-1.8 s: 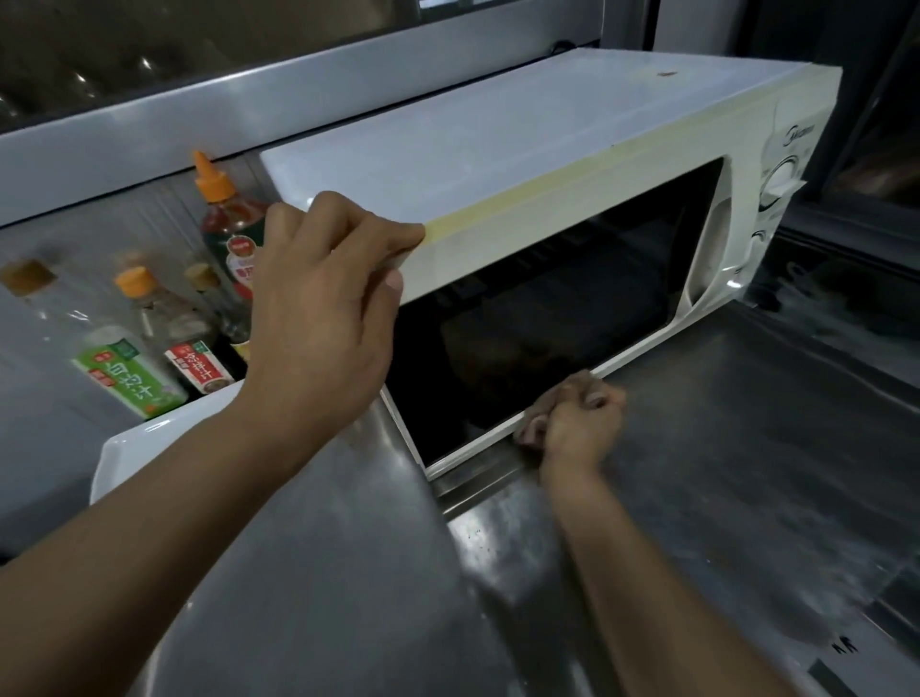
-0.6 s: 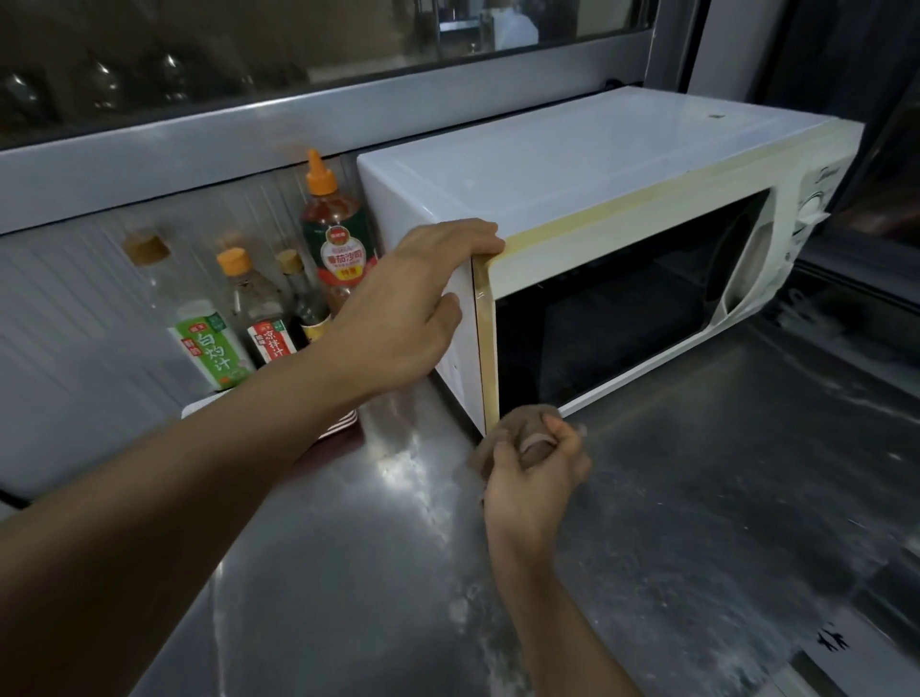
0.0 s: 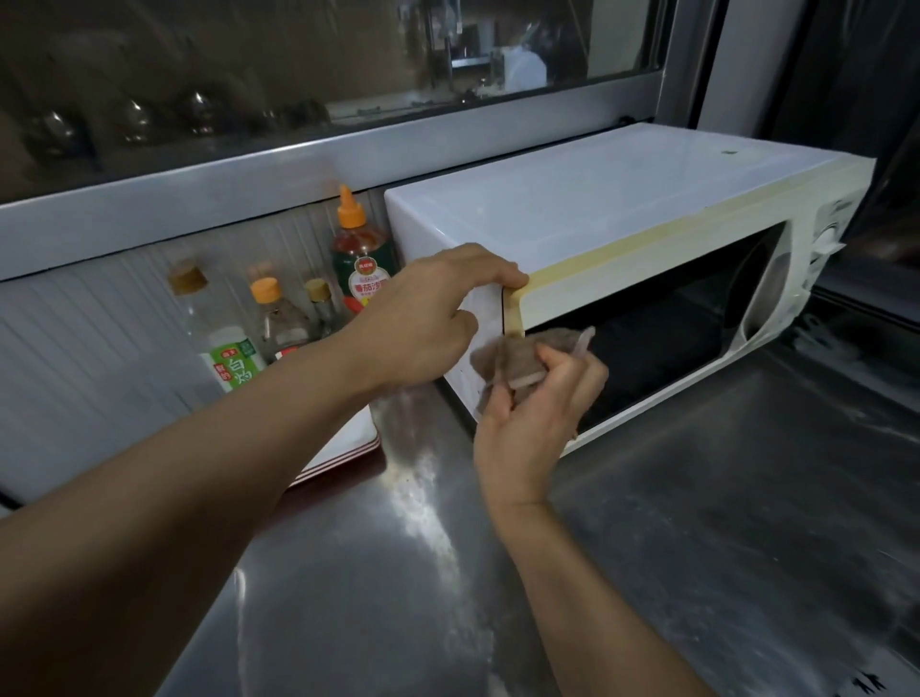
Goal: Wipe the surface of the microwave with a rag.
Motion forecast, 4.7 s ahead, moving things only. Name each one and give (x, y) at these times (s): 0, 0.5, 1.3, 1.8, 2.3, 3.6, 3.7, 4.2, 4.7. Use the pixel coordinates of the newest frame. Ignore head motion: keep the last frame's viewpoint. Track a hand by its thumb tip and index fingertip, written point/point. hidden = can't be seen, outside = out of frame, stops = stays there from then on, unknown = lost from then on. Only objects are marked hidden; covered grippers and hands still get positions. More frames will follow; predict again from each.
brown rag: (520, 362) (529, 361) (605, 332) (696, 285) (753, 264) (663, 303) (647, 358) (613, 324) (576, 360)
left hand: (444, 309)/(515, 270) (490, 295)/(522, 276) (573, 260)/(587, 248) (590, 257)/(585, 254) (598, 254)/(587, 257) (549, 277)/(560, 253) (533, 293)/(547, 268) (530, 294)/(548, 266) (523, 302)/(546, 266)
right hand: (508, 378)/(532, 356) (525, 378)/(547, 331) (594, 334)/(617, 306) (694, 290)/(717, 265) (759, 276)/(777, 248) (645, 329)/(682, 279) (634, 387)/(664, 345) (597, 342)/(629, 299) (565, 380)/(594, 332)

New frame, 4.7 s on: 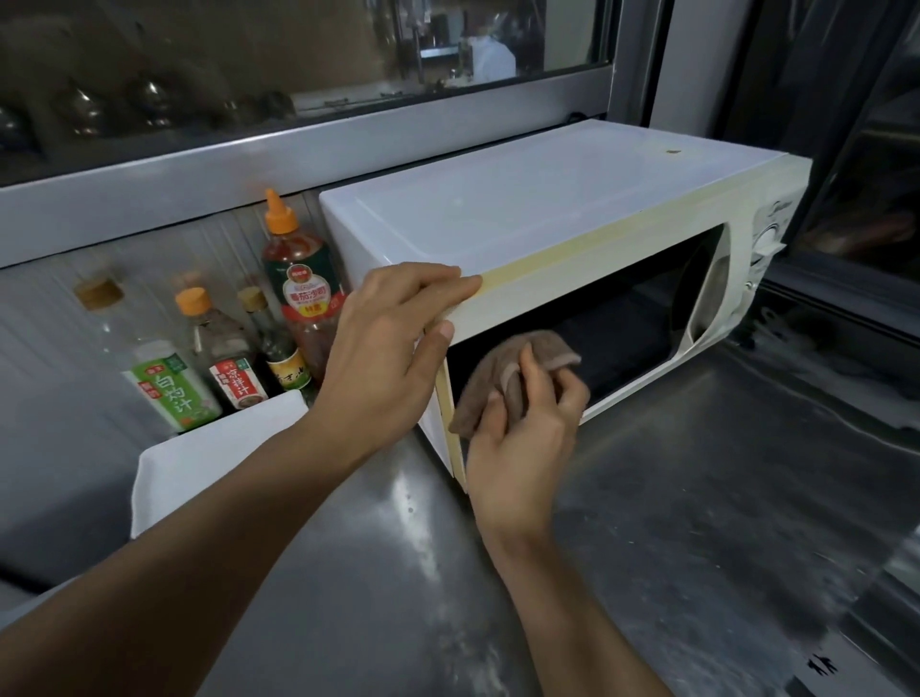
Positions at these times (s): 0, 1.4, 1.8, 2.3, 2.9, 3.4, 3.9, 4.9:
brown rag: (510, 374) (644, 385) (650, 380) (529, 456) (470, 505) (521, 444) (449, 374) (448, 298)
left hand: (442, 319)/(469, 278) (430, 327)/(457, 279) (429, 326)/(453, 282) (429, 325)/(456, 282) (420, 341)/(455, 273) (329, 388)/(346, 274) (224, 376)/(252, 270) (303, 312)/(333, 239)
right hand: (500, 395)/(528, 344) (658, 379)/(666, 367) (654, 384)/(661, 366) (532, 461)/(555, 434) (482, 502)/(496, 462) (552, 475)/(516, 386) (474, 393)/(440, 314) (432, 358)/(413, 300)

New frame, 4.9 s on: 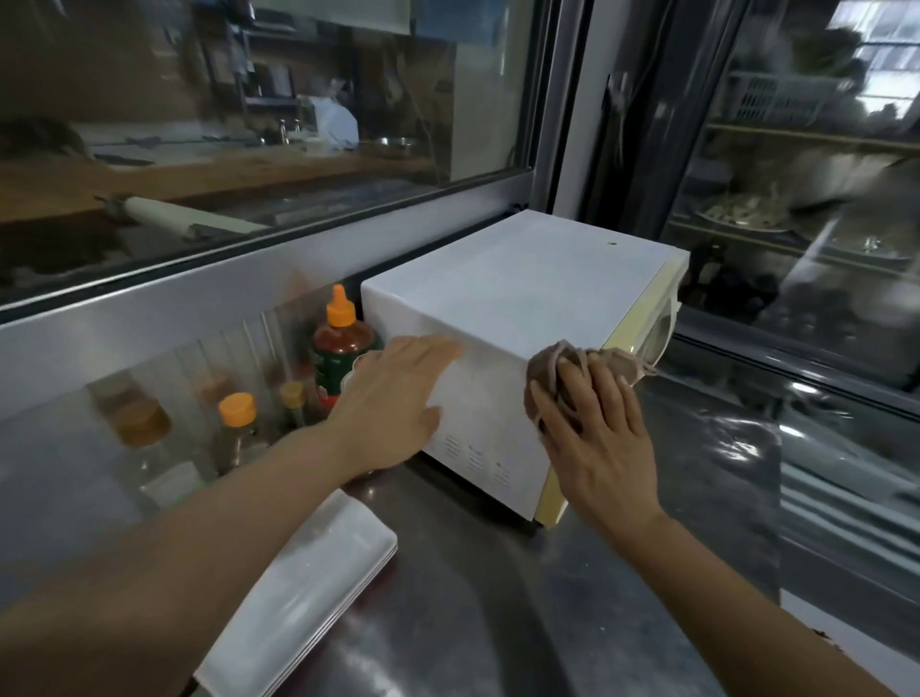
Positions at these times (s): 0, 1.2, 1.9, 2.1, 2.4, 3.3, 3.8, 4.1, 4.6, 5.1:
brown rag: (572, 374) (487, 390) (441, 394) (436, 325) (421, 359) (413, 377) (424, 392) (456, 378) (531, 410) (568, 408)
left hand: (439, 404)/(459, 335) (393, 348)/(423, 286) (365, 351)/(403, 285) (366, 353)/(397, 287) (363, 359)/(394, 289) (365, 355)/(391, 287) (376, 379)/(404, 297) (387, 368)/(410, 289) (431, 385)/(448, 297) (438, 386)/(445, 298)
right hand: (557, 422)/(545, 379) (485, 442)/(455, 399) (450, 428)/(422, 398) (425, 372)/(414, 338) (428, 394)/(409, 368) (416, 428)/(395, 394) (430, 438)/(408, 407) (464, 411)/(447, 366) (534, 437)/(520, 391) (574, 423)/(595, 380)

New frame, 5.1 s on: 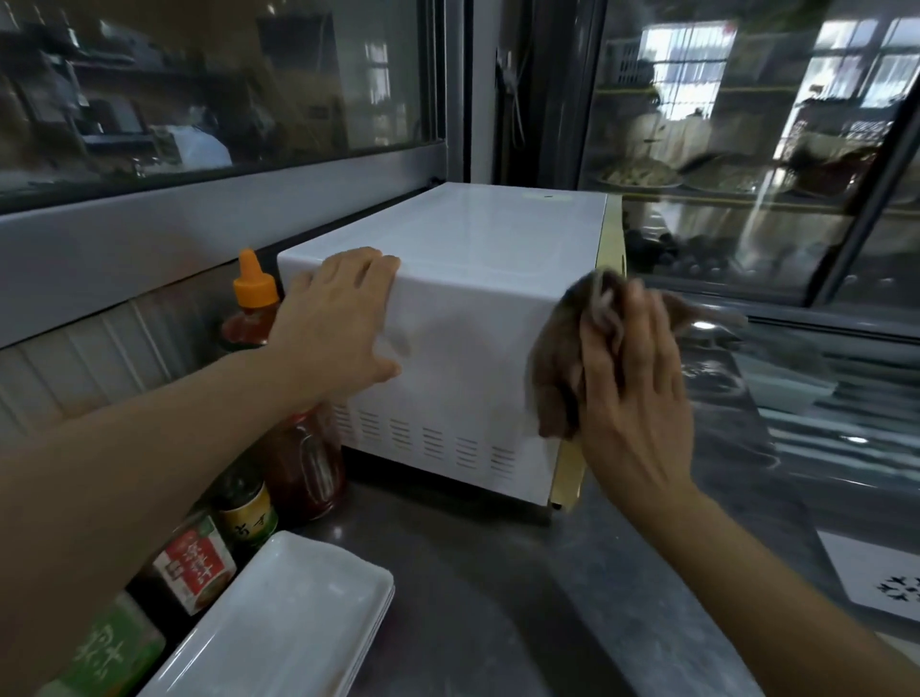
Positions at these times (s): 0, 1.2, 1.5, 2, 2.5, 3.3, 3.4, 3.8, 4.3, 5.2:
brown rag: (578, 345) (537, 453) (521, 349) (464, 384) (423, 369) (360, 393) (388, 412) (367, 417) (365, 422) (436, 440)
left hand: (407, 364)/(394, 252) (409, 367)/(415, 259) (363, 339)/(378, 232) (336, 341)/(356, 244) (322, 348)/(355, 249) (336, 352)/(355, 250) (337, 352)/(354, 249) (338, 354)/(353, 250) (341, 352)/(354, 250) (412, 357)/(422, 251)
right hand: (588, 361)/(606, 299) (549, 499)/(513, 449) (539, 383)/(517, 320) (479, 412)/(452, 348) (438, 404)/(413, 355) (382, 441)/(342, 406) (416, 450)/(386, 414) (392, 463)/(352, 427) (378, 469)/(339, 440) (469, 479)/(433, 440)

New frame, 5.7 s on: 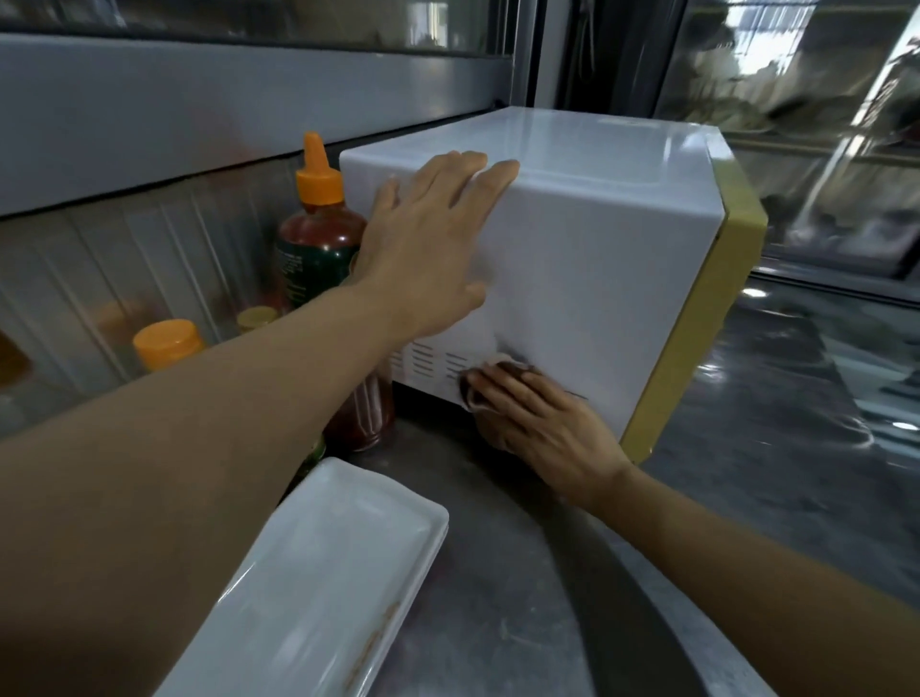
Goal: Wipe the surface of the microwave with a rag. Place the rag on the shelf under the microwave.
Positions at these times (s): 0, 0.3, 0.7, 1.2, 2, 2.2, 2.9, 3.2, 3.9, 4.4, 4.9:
brown rag: (492, 388) (607, 432) (771, 351) (689, 334) (610, 463) (617, 467) (766, 400) outside hidden hidden hidden
left hand: (482, 286)/(506, 158) (482, 282)/(503, 158) (525, 288)/(550, 151) (543, 298)/(585, 178) (534, 299)/(583, 176) (531, 299)/(583, 169) (593, 329)/(610, 156) (780, 437)/(786, 183) unknown
right hand: (505, 426)/(470, 386) (642, 480)/(593, 436) (754, 368)/(796, 294) (681, 330)/(722, 329) (627, 469)/(648, 458) (649, 478)/(653, 454) (810, 411)/(776, 362) outside unknown

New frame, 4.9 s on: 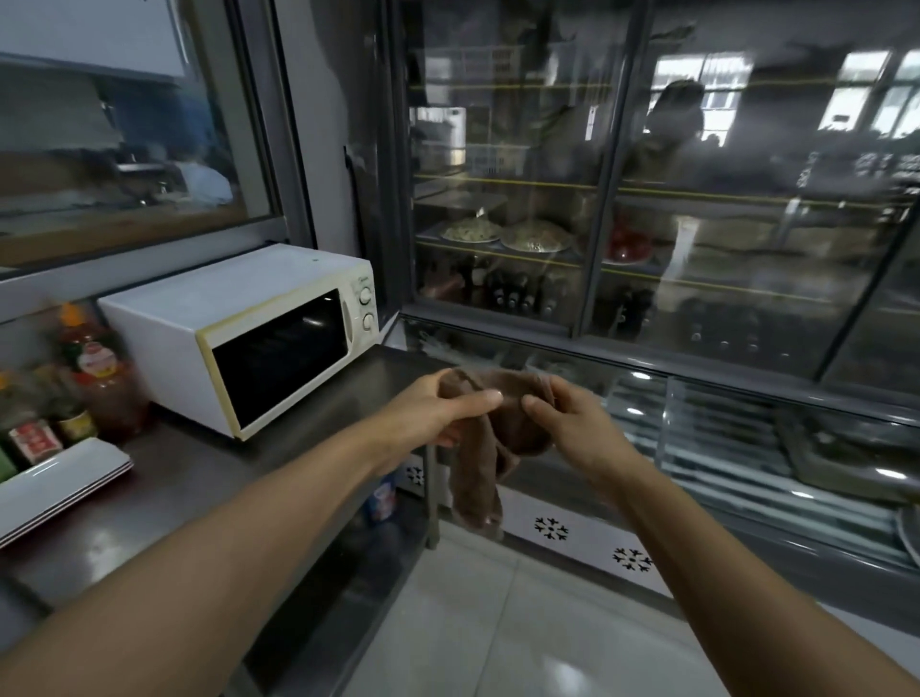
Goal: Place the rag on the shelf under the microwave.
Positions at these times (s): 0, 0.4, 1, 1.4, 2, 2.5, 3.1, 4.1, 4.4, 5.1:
brown rag: (492, 431) (506, 374) (499, 295) (512, 283) (492, 294) (480, 328) (485, 364) (469, 456) (457, 486) (414, 531)
left hand: (497, 402)/(494, 392) (477, 345)/(492, 338) (481, 259)/(497, 249) (483, 246)/(496, 238) (453, 261)/(468, 270) (467, 330)/(449, 310) (470, 370)/(467, 369) (449, 461)/(449, 460) (439, 495)/(433, 490) (401, 543)/(393, 539)
right hand: (523, 394)/(509, 390) (555, 334)/(557, 328) (526, 306)/(518, 287) (532, 264)/(528, 272) (504, 248)/(499, 257) (503, 321)/(484, 302) (486, 343)/(490, 338) (483, 448)/(477, 433) (471, 481)/(463, 467) (429, 520)/(419, 516)

